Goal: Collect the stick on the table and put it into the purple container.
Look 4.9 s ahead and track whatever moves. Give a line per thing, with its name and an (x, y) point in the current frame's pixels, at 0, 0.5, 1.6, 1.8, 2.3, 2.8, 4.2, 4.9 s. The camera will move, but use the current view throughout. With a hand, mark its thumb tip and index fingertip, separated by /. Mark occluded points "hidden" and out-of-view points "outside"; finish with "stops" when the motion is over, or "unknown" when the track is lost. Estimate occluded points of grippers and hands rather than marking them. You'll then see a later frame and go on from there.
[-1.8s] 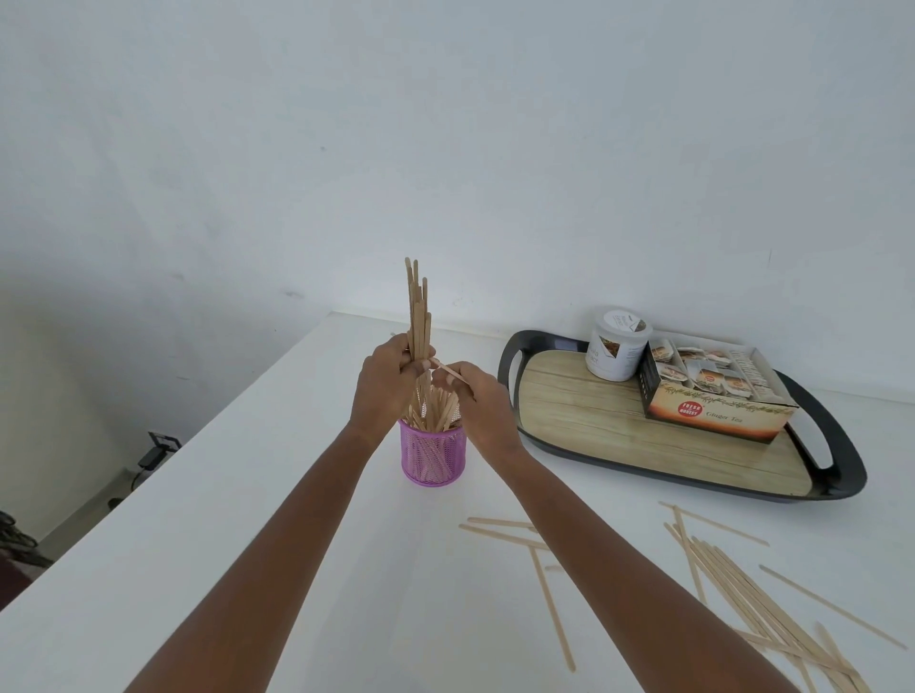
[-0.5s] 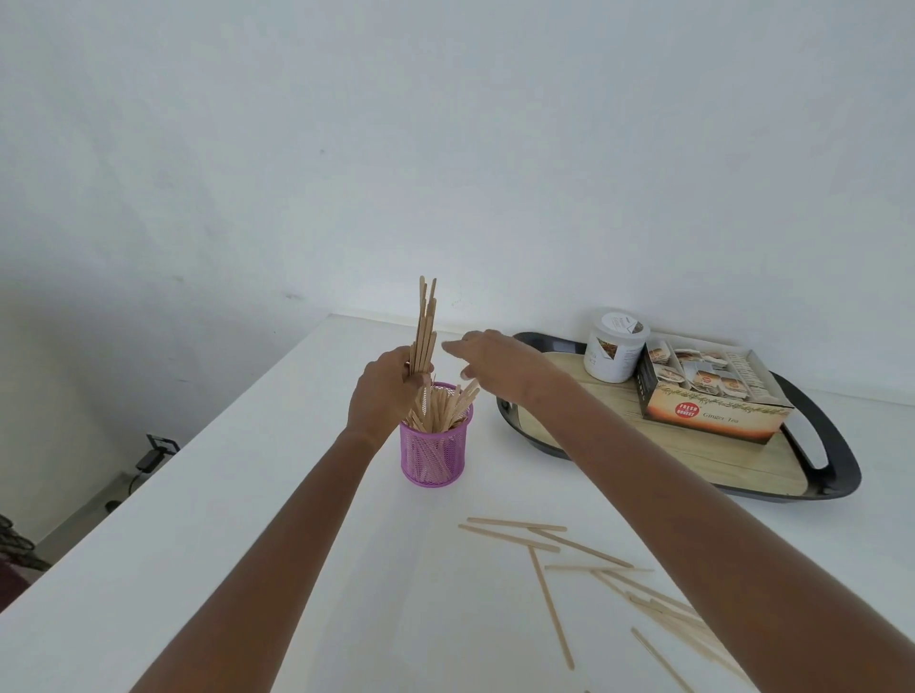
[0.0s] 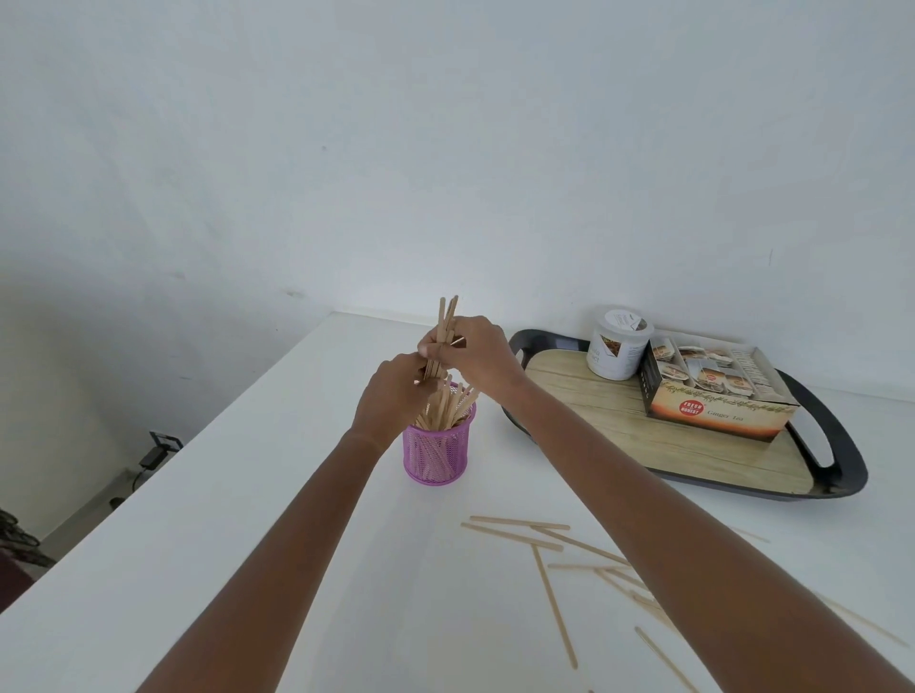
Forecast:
bunch of wooden sticks: (439, 354) (438, 396) hidden hidden hidden hidden hidden hidden
small bunch of wooden sticks: (519, 524) (519, 524) (519, 524) (519, 524) (551, 534) (603, 563) (595, 540) (514, 439)
bunch of wooden sticks: (716, 568) (716, 568) (716, 568) (716, 568) (723, 575) (707, 591) (672, 560) (641, 492)
left hand: (436, 375)/(436, 373) (386, 341)/(407, 329) (521, 470)/(530, 436) (526, 521)/(536, 480) (544, 532)/(554, 514) (639, 594)/(600, 537) (566, 541)/(590, 526) (516, 447)/(533, 437)
right hand: (423, 351)/(421, 351) (435, 374)/(438, 358) (547, 453)/(535, 436) (599, 499)/(587, 488) (741, 555)/(752, 533) (679, 618)/(716, 584) (720, 572)/(675, 554) (636, 481)/(613, 479)

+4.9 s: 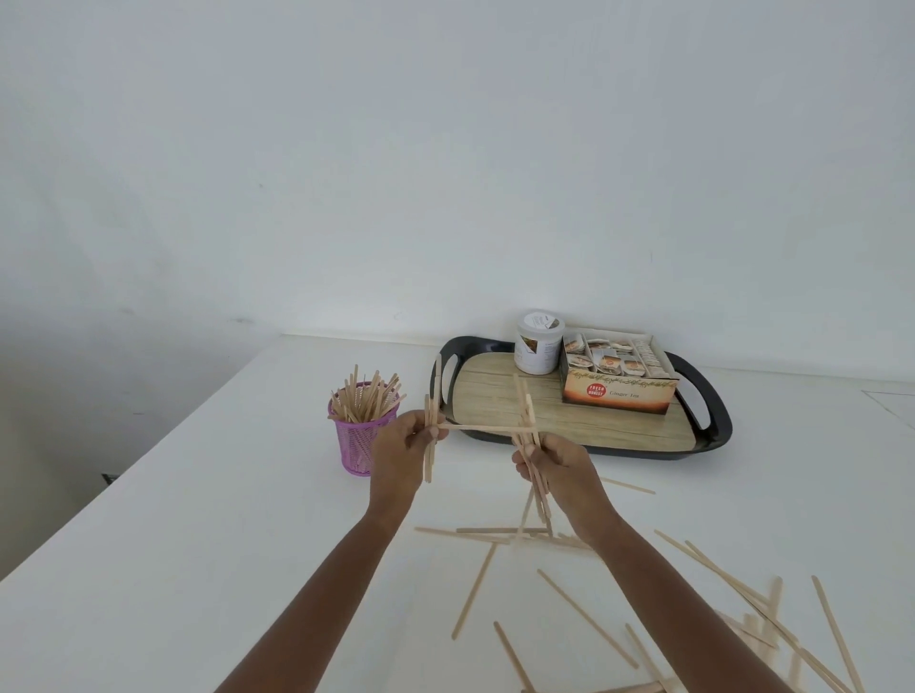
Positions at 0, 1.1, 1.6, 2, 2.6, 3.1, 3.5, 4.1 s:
small bunch of wooden sticks: (432, 424) (423, 411) (353, 328) (355, 349) (347, 369) (354, 379) (356, 384) hidden
bunch of wooden sticks: (532, 454) (482, 412) (423, 326) (380, 310) (368, 338) (365, 363) (365, 382) hidden
left hand: (428, 428)/(441, 417) (426, 413)/(438, 404) (350, 337)/(361, 324) (348, 352)/(361, 341) (341, 361)/(353, 346) (326, 345)/(350, 341) (322, 341)/(352, 337) (325, 340)/(356, 345)
right hand: (529, 447)/(511, 446) (484, 420)/(469, 417) (430, 345)/(415, 334) (393, 330)/(378, 320) (373, 356)/(358, 347) (373, 362)/(365, 350) (381, 363)/(367, 332) (385, 373)/(386, 339)

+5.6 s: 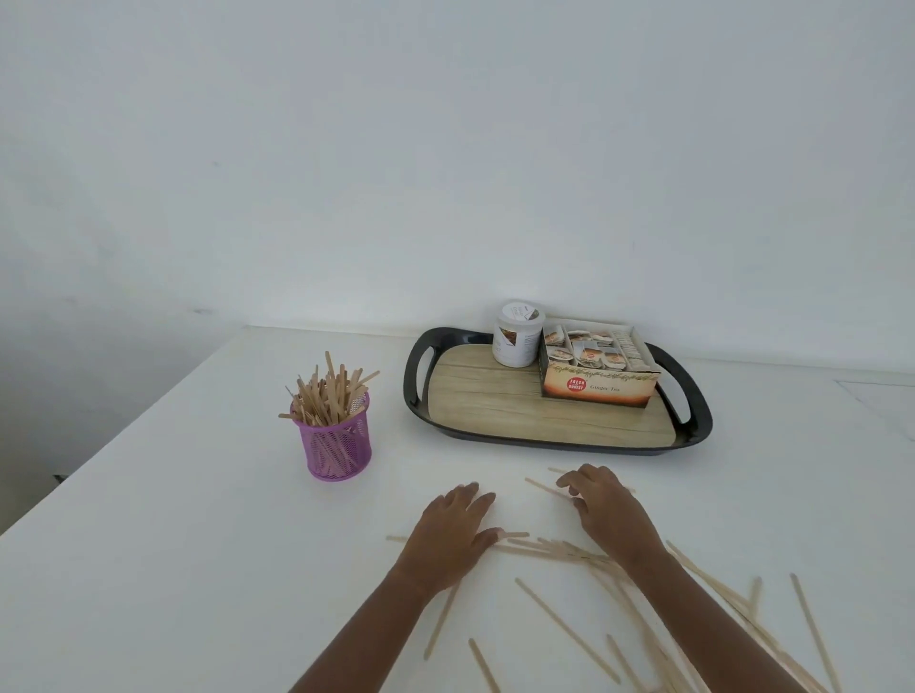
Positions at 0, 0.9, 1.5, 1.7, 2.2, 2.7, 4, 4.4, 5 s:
few wooden sticks: hidden (511, 543) (579, 509) (579, 509) (574, 512) (573, 515) (550, 478) (511, 453) (360, 355)
small bunch of wooden sticks: (569, 496) (688, 529) (639, 567) (610, 566) (600, 560) (602, 556) (616, 561) (616, 561) (494, 432)
left hand: (499, 521)/(494, 481) (456, 599)/(471, 575) (573, 490)/(564, 486) (571, 506)/(569, 494) (540, 498)/(554, 494) (541, 499)/(553, 492) (539, 472)/(540, 469) (500, 456)/(502, 454) (358, 373)/(367, 362)
right hand: (579, 487)/(558, 472) (699, 516)/(680, 508) (609, 571)/(630, 542) (589, 570)/(605, 545) (622, 553)/(598, 541) (619, 546)/(597, 540) (619, 544)/(606, 537) (619, 548)/(609, 547) (488, 427)/(482, 421)

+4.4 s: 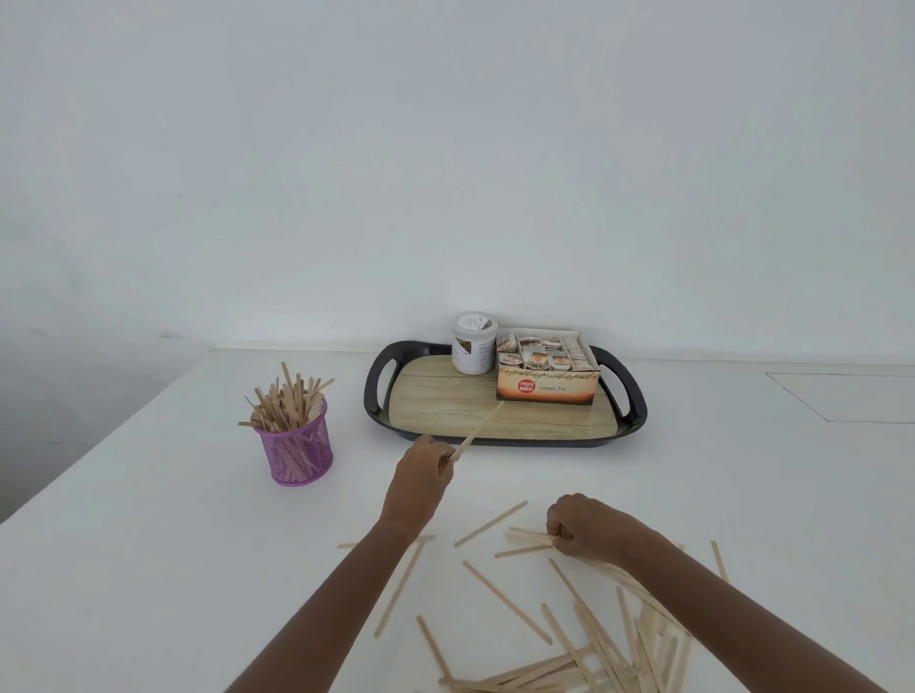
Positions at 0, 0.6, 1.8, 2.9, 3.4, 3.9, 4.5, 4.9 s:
few wooden sticks: (460, 449) (314, 363) (277, 376) (277, 393) (276, 389) (276, 396) hidden hidden
small bunch of wooden sticks: (558, 542) (437, 426) (319, 396) (329, 398) (320, 385) (304, 403) hidden hidden
left hand: (450, 452)/(453, 451) (313, 379)/(320, 369) (276, 391)/(288, 377) (280, 394)/(284, 396) (275, 390)/(281, 397) (274, 396)/(289, 401) (251, 371)/(257, 348) (189, 409)/(210, 402)
right hand: (560, 530)/(554, 530) (433, 422)/(428, 418) (316, 371)/(326, 360) (340, 382)/(331, 380) (345, 349)/(334, 358) (273, 342)/(265, 317) (301, 345)/(296, 334) (343, 362)/(343, 359)

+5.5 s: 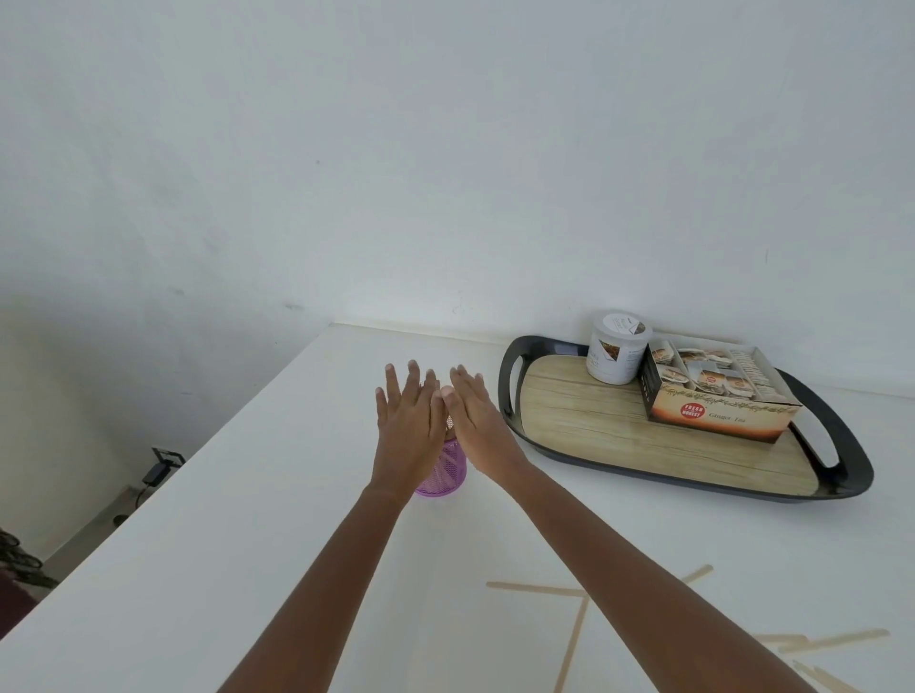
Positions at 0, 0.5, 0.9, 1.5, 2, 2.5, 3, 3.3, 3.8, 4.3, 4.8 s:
few wooden sticks: hidden hidden (662, 592) (724, 618) (795, 650) (816, 659) (810, 648) (811, 642) (800, 614) (761, 581) (749, 553)
bunch of wooden sticks: hidden hidden hidden outside outside outside outside (885, 686) (851, 636) (825, 602) (865, 588)
left hand: (427, 394)/(423, 365) (516, 469)/(519, 431) (605, 575)/(560, 531) (788, 670)/(736, 598) outside/(850, 636) (829, 663)/(836, 620) (839, 660)/(788, 622) (803, 632)/(792, 622) (776, 614)/(777, 595) (756, 591)/(763, 575) (737, 567)/(739, 543)
right hand: (449, 388)/(450, 364) (551, 453)/(532, 452) (667, 558)/(644, 543) (866, 654)/(837, 613) outside outside outside (869, 675)/(886, 661) (874, 637)/(853, 618) (850, 622)/(815, 591) (870, 587)/(889, 608)

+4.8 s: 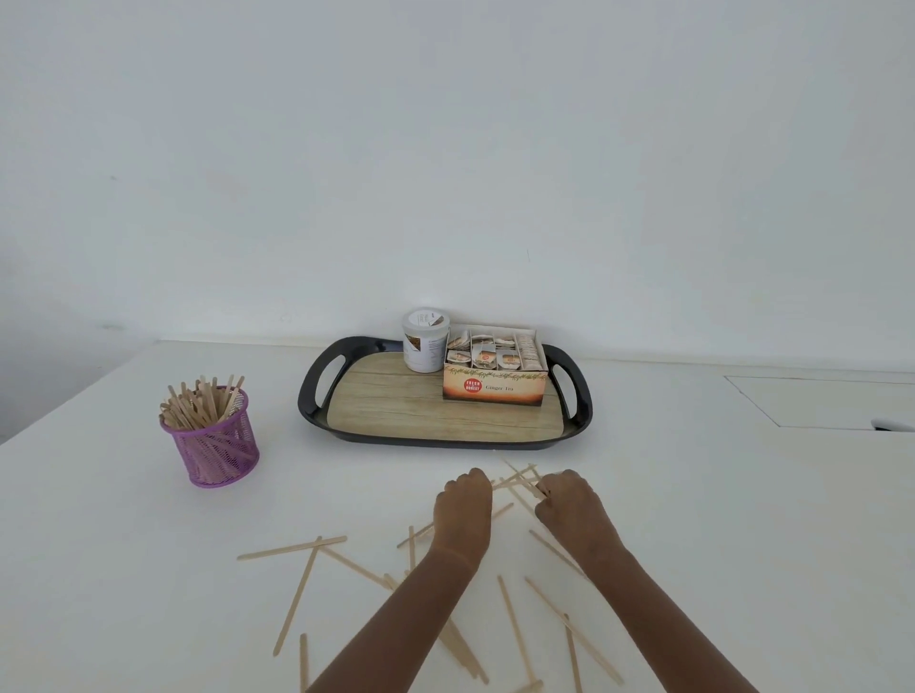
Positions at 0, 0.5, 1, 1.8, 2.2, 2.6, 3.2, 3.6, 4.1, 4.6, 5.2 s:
few wooden sticks: (486, 492) (448, 444) (373, 440) (156, 323) (187, 358) (187, 396) (196, 395) (190, 395) hidden hidden hidden
bunch of wooden sticks: (545, 499) (522, 481) (461, 447) (268, 306) (212, 319) (209, 343) (206, 348) (206, 371) (200, 378) (197, 398) hidden
left hand: (468, 502)/(475, 484) (431, 447)/(447, 451) (367, 436)/(381, 424) (141, 322)/(159, 306) (170, 367)/(188, 353) (162, 382)/(180, 366) (165, 398)/(197, 398) (165, 385)/(191, 373) (176, 348)/(182, 337) (175, 358)/(186, 348) (151, 361)/(159, 331)
right hand: (554, 498)/(552, 509) (513, 479)/(500, 481) (460, 445)/(444, 442) (267, 313)/(253, 290) (216, 325)/(198, 306) (210, 347)/(192, 335) (207, 349)/(187, 334) (206, 364)/(187, 354) (209, 371)/(199, 370) (209, 380)/(190, 353) (205, 463)/(182, 442)

